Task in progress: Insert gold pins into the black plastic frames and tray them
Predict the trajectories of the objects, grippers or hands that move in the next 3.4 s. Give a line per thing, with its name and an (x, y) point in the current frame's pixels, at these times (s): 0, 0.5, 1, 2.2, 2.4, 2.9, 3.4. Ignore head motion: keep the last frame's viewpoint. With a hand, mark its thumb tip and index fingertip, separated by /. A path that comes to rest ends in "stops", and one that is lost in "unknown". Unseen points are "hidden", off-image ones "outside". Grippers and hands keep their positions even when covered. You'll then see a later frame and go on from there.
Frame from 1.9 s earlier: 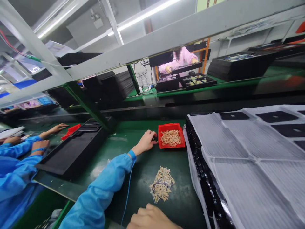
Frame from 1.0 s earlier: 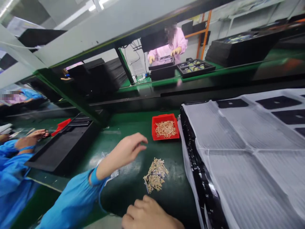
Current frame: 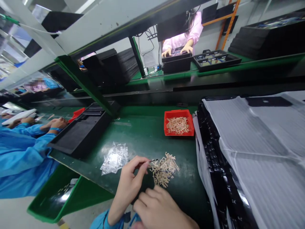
thin black strip: (153, 160) (151, 165) (150, 164) (149, 175) (148, 175) (148, 173) (159, 178)
gold pin: hidden hidden (155, 172) (148, 179) (148, 179) hidden hidden
left hand: (146, 162)/(150, 165) (144, 162)/(149, 169) (144, 159)/(148, 166) (146, 169)/(150, 175) (145, 170)/(146, 171) (142, 169)/(147, 175) (109, 159)/(122, 151)
right hand: outside/(137, 210) (164, 168)/(157, 165) (162, 173)/(154, 177) (155, 180)/(147, 187) (154, 180)/(148, 188) (153, 180)/(147, 185) (169, 182)/(161, 184)

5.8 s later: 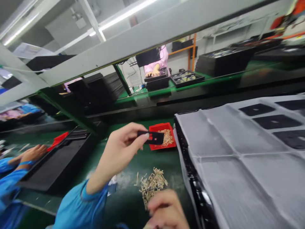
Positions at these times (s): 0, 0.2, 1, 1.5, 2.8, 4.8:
black plastic frame: (152, 137) (133, 174) (143, 189) (146, 188) (135, 197) (137, 198)
left hand: (150, 136)/(148, 135) (129, 176)/(129, 171) (138, 196)/(141, 186) (141, 197)/(143, 186) (120, 185)/(123, 199) (114, 185)/(129, 191)

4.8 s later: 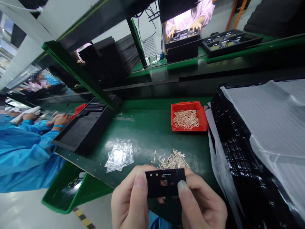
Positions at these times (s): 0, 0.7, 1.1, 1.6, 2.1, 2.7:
black plastic frame: (165, 183) (160, 186) (157, 187) (153, 183) (145, 184) (145, 186)
left hand: (140, 167)/(157, 175) (148, 169)/(157, 183) (141, 167)/(151, 189) (156, 168)/(150, 188) (157, 171)/(143, 179) (133, 170)/(145, 178)
right hand: (181, 182)/(177, 203) (175, 187)/(172, 206) (171, 193)/(171, 211) (165, 193)/(163, 206) (160, 193)/(154, 203) (164, 186)/(165, 180)

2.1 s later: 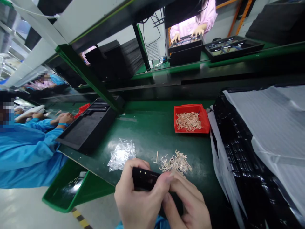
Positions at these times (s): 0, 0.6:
left hand: (161, 169)/(148, 176) (139, 167)/(149, 176)
right hand: (164, 190)/(159, 199) (168, 183)/(170, 177)

